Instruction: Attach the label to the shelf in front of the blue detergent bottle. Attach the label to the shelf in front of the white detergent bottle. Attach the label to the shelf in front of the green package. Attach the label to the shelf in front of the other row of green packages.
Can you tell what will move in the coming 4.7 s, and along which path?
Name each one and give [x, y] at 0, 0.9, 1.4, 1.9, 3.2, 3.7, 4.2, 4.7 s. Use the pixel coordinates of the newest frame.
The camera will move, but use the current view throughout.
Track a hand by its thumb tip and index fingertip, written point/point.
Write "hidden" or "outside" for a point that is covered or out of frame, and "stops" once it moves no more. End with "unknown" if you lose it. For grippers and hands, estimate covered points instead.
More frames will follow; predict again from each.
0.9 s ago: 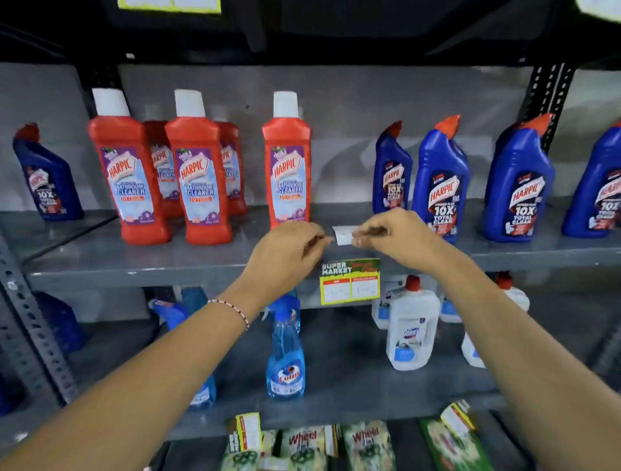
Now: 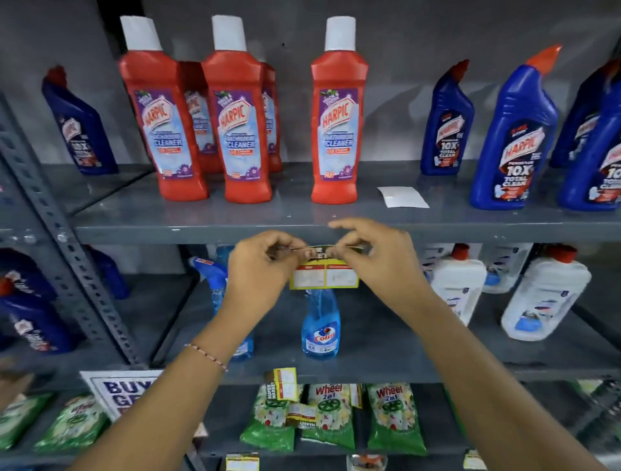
yellow and green price label: [325, 269] [260, 252] [234, 252] [234, 252] hidden hidden hidden hidden
yellow and green price label with white back: [403, 197] [403, 197] [398, 189] [413, 201] [514, 249] [472, 243] hidden hidden
left hand: [308, 253]/[306, 249] [227, 225]/[216, 230] [286, 222]/[299, 216] [413, 195]/[415, 184] [541, 258]/[525, 286] [501, 380]/[502, 378] [498, 380]/[499, 387] [451, 388]/[454, 394]
right hand: [334, 250]/[331, 230] [264, 228]/[268, 225] [372, 195]/[411, 189] [446, 186]/[432, 190] [620, 251]/outside [498, 389]/[505, 397] [513, 379]/[520, 379] [519, 374]/[527, 379]

